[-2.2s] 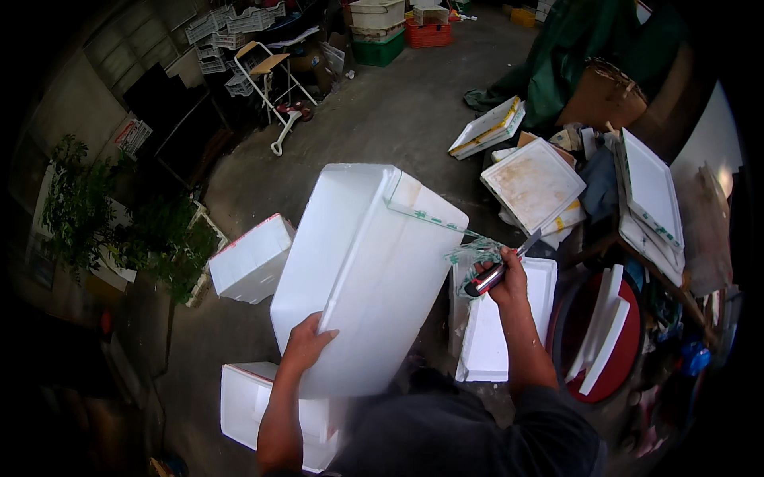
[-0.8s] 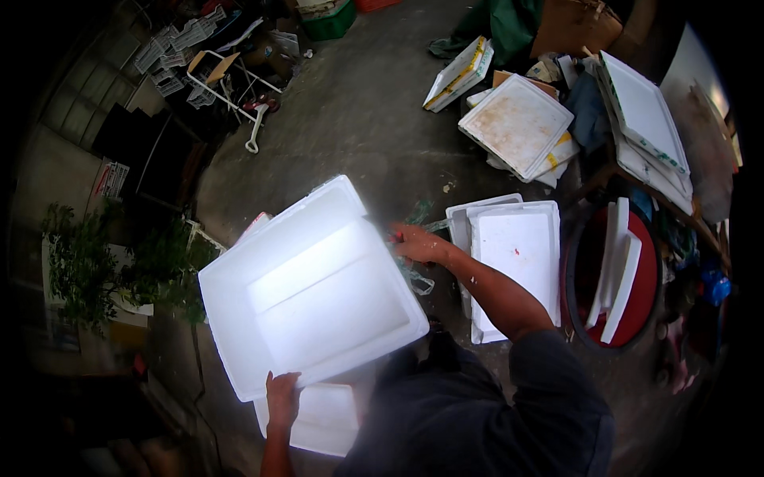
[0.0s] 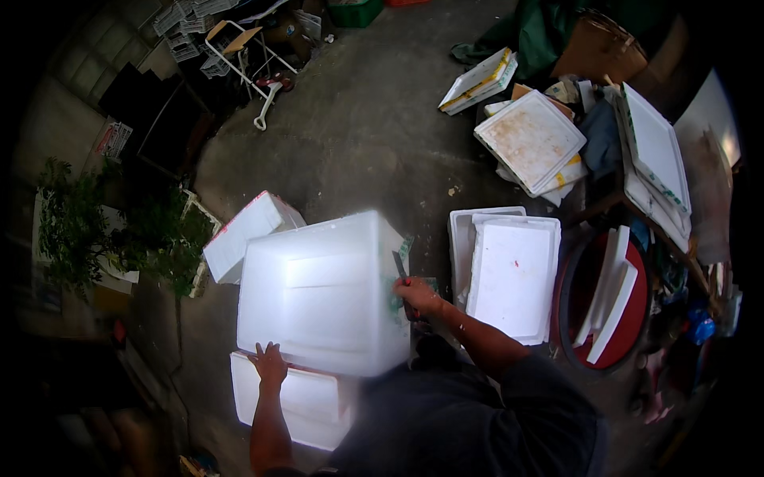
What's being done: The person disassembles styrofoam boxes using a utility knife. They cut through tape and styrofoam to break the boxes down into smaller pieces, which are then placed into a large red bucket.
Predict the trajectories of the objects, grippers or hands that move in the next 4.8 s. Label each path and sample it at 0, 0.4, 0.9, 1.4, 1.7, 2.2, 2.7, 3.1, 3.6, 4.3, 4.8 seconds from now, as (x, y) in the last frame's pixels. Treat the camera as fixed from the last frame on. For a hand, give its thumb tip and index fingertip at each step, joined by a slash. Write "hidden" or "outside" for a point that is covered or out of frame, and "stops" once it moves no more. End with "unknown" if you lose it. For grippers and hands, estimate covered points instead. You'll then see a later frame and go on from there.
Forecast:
large white foam box: (322, 296) (341, 307) (339, 287) (328, 285) (319, 283) (345, 274) stops
red and black utility knife: (405, 286) (399, 307) (483, 247) (544, 195) (530, 266) (505, 392) (454, 389) (484, 396) (497, 452) (506, 408) (532, 418)
green printed tape: (403, 284) (404, 299) (453, 259) (510, 194) (503, 259) (487, 392) (403, 363) (418, 351) (458, 415) (545, 451) (545, 451)
left hand: (279, 358)/(275, 347) (380, 340)/(368, 327) (354, 360)/(345, 349) (340, 382)/(329, 366) (343, 361)/(335, 345) (345, 356)/(340, 338) (436, 378)/(440, 372) (478, 366)/(484, 358) (491, 361)/(484, 358) (367, 367)/(364, 367) (352, 391)/(353, 392)
right hand: (395, 298)/(395, 297) (393, 312)/(393, 316) (481, 231)/(478, 231) (547, 180)/(545, 179) (532, 249)/(529, 247) (499, 386)/(493, 393) (449, 379)/(445, 374) (474, 398)/(474, 388) (496, 445)/(496, 446) (502, 405)/(502, 404) (527, 413)/(527, 414)

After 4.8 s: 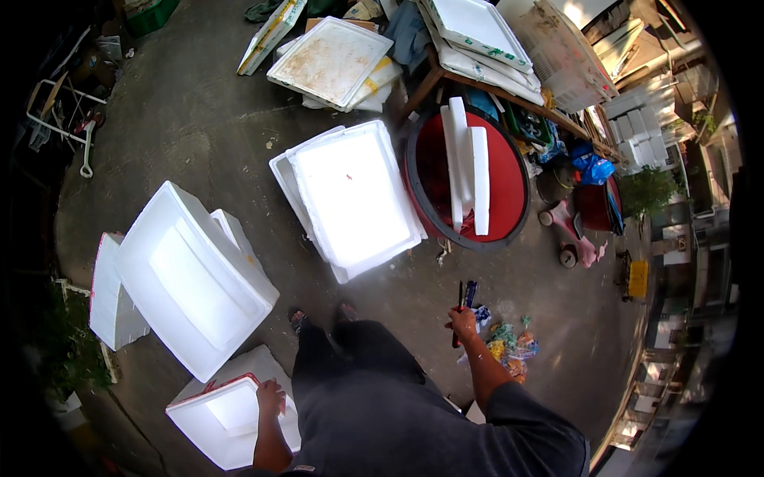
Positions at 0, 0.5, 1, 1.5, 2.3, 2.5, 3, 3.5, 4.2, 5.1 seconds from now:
red and black utility knife: (458, 315) (482, 243) (491, 228) (509, 238) (445, 231) (439, 236) (441, 284) (429, 292) (394, 251) (378, 259)
thick white foam slab: (479, 179) (477, 181) (499, 175) (516, 180) (480, 148) stops
foam lid with red mark: (356, 198) (356, 198) (356, 198) (356, 198) (356, 198) (356, 198) (351, 201) (308, 188) (247, 243) (247, 251)
flat white foam sheet: hidden hidden hidden hidden hidden hidden hidden (377, 216) (346, 219) (346, 194)
left hand: (273, 381)/(276, 382) (273, 338)/(273, 338) (383, 230)/(374, 232) (459, 194)/(441, 183) (400, 244)/(386, 234) (345, 280)/(332, 278) (320, 253)/(304, 257) (269, 260)/(256, 262) (208, 343)/(197, 347) (208, 334)/(195, 344)
right hand: (450, 313)/(451, 314) (474, 239)/(492, 231) (490, 235)/(502, 227) (504, 239)/(513, 234) (442, 233)/(445, 229) (436, 235)/(439, 230) (436, 290)/(438, 290) (422, 296)/(423, 290) (380, 244)/(386, 249) (365, 262)/(364, 269)

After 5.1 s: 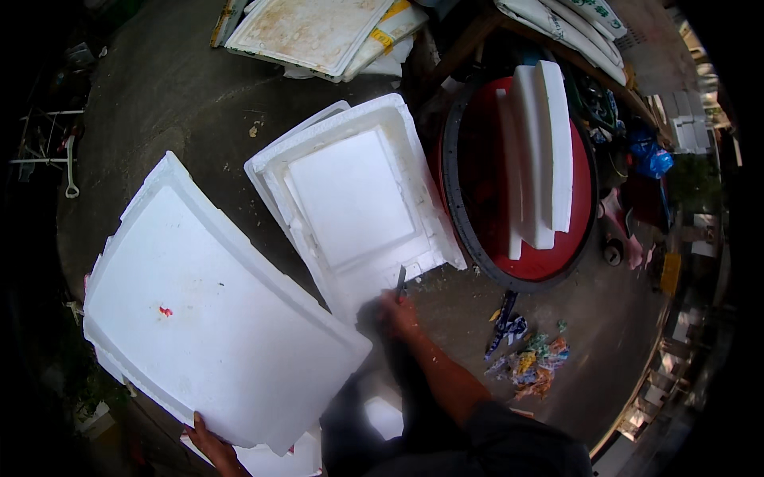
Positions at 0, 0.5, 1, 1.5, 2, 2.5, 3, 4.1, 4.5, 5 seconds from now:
red and black utility knife: (399, 292) (494, 312) (634, 168) (436, 259) (437, 235) (298, 229) (138, 249) (386, 320) (397, 269) (391, 248)
foam lid with red mark: (221, 310) (360, 186) outside outside stops
flat white foam sheet: (352, 197) (352, 197) (352, 197) (352, 197) (361, 200) (209, 284) (161, 316) (159, 308) (149, 312) (149, 312)
flat white foam sheet: hidden hidden hidden hidden hidden (374, 204) (374, 204) (374, 204) (374, 204) (360, 182)
left hand: (195, 413)/(188, 412) (253, 292)/(242, 273) (324, 286)/(319, 279) (328, 353)/(326, 351) (346, 361)/(340, 357) (296, 392)/(300, 383) (237, 404)/(240, 395) (185, 316)/(184, 317) (204, 361)/(209, 357) (202, 365)/(204, 362)
right hand: (381, 298)/(381, 304) (481, 311)/(479, 297) (662, 146)/(648, 137) (421, 251)/(430, 248) (425, 231)/(429, 237) (289, 249)/(294, 237) (141, 257)/(143, 246) (371, 326)/(376, 329) (392, 255)/(394, 260) (383, 230)/(388, 237)

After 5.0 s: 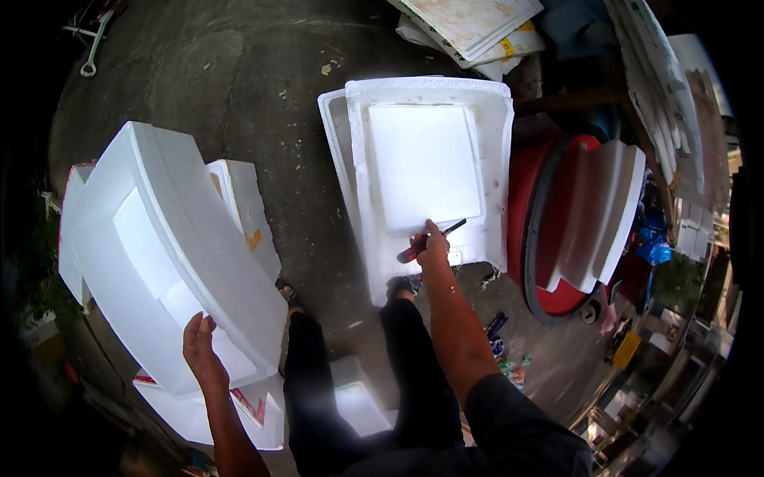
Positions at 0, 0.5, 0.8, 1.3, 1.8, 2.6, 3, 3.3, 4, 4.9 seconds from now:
red and black utility knife: (430, 241) (426, 300) (373, 283) (240, 256) (287, 306) (224, 290) (216, 289) (221, 271) (302, 348) hidden
flat white foam sheet: (424, 167) (336, 242) (222, 231) (166, 283) (178, 284) (130, 276) (138, 252) (153, 237) (139, 239) (139, 239)
left hand: (202, 323)/(200, 316) (210, 352)/(203, 339) (207, 372)/(208, 360) (207, 379)/(211, 369) (207, 320)/(212, 310) (112, 360)/(111, 350) (202, 374)/(205, 367) (191, 357)/(196, 350) (179, 287)/(187, 282) (289, 285)/(289, 274)
right hand: (429, 222)/(429, 229) (402, 309)/(405, 316) (347, 287)/(357, 289) (233, 274)/(251, 272) (269, 317)/(286, 309) (209, 285)/(218, 285) (204, 278)/(210, 276) (210, 255)/(217, 256) (286, 327)/(284, 318) (379, 299)/(392, 300)

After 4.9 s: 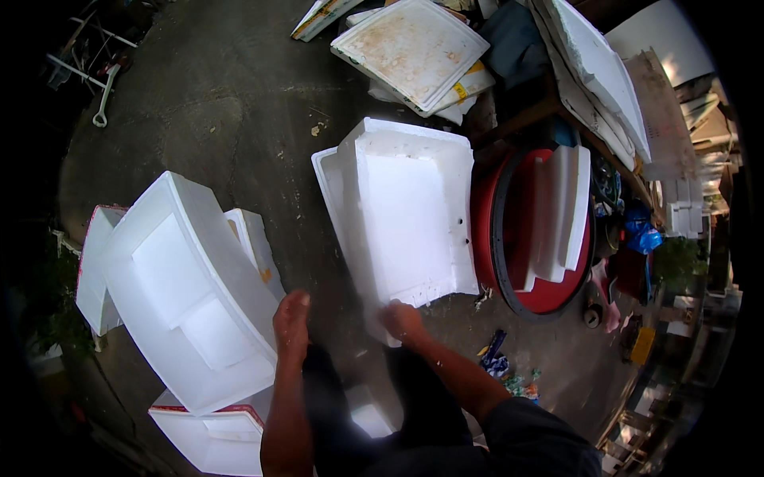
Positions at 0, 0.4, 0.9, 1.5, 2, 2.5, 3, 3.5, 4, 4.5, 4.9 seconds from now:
red and black utility knife: hidden hidden (420, 363) (432, 318) (572, 269) (541, 182) (255, 62) (104, 119) (112, 62) outside (400, 42)
flat white foam sheet: (408, 221) (408, 221) (408, 221) (358, 239) (529, 149) (619, 60) stops
dirty broken foam box: (408, 224) (417, 263) (426, 309) (366, 251) (294, 236) (310, 248) (304, 262) (253, 270) (218, 262) (306, 102) (280, 145)
long foam strip: hidden hidden hidden hidden hidden hidden hidden hidden (104, 426) (161, 441) (249, 470)
left hand: (300, 298)/(300, 293) (357, 286)/(340, 278) (363, 339)/(347, 316) (306, 347)/(283, 314) (257, 355)/(226, 320) (273, 369)/(237, 340) (266, 393)/(221, 361) (115, 311)/(87, 277) (90, 330)/(71, 307) (114, 400)/(118, 392) outside
right hand: (376, 316)/(388, 317) (374, 358)/(388, 354) (404, 372)/(401, 371) (425, 305)/(420, 312) (582, 247)/(575, 250) (522, 171)/(511, 158) (247, 95)/(246, 41) (107, 156)/(96, 103) (104, 97)/(107, 59) outside (345, 12)/(367, 17)

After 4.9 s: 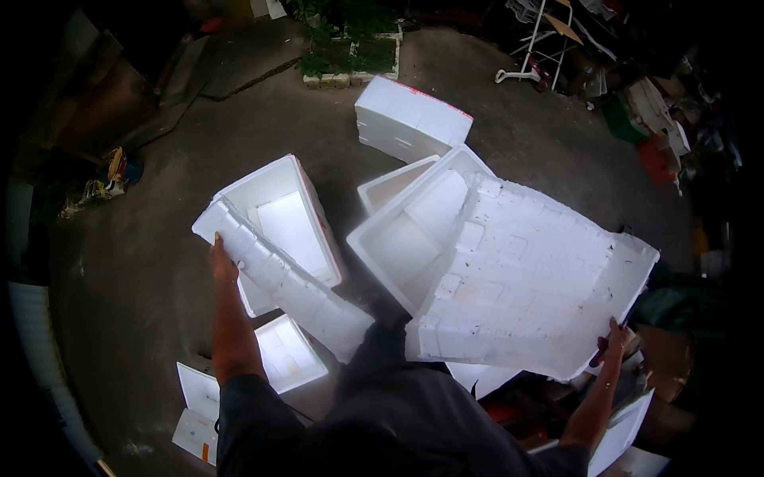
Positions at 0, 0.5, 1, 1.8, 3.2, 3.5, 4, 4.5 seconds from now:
red and black utility knife: (604, 346) (581, 370) (562, 358) (512, 305) (492, 262) (516, 278) (512, 390) (465, 428)
dirty broken foam box: (531, 280) (557, 262) (513, 238) (435, 160) (416, 173) (443, 189) (544, 307) (507, 366)
long foam strip: (283, 280) (290, 253) (324, 221) stops
foam strip with two holes: hidden hidden hidden hidden hidden (347, 220) (351, 224) (445, 260)
left hand: (218, 233)/(226, 234) (252, 198)/(247, 206) (376, 263)/(370, 254) (405, 257)/(397, 242) (356, 255)/(351, 246) (352, 259)/(360, 246) (346, 271)/(351, 249) (444, 280)/(445, 262)
right hand: (615, 319)/(613, 328) (598, 343)/(592, 357) (566, 338)/(561, 349) (515, 280)/(512, 292) (491, 244)/(488, 250) (520, 256)/(517, 262) (532, 378)/(526, 381) (479, 424)/(474, 422)

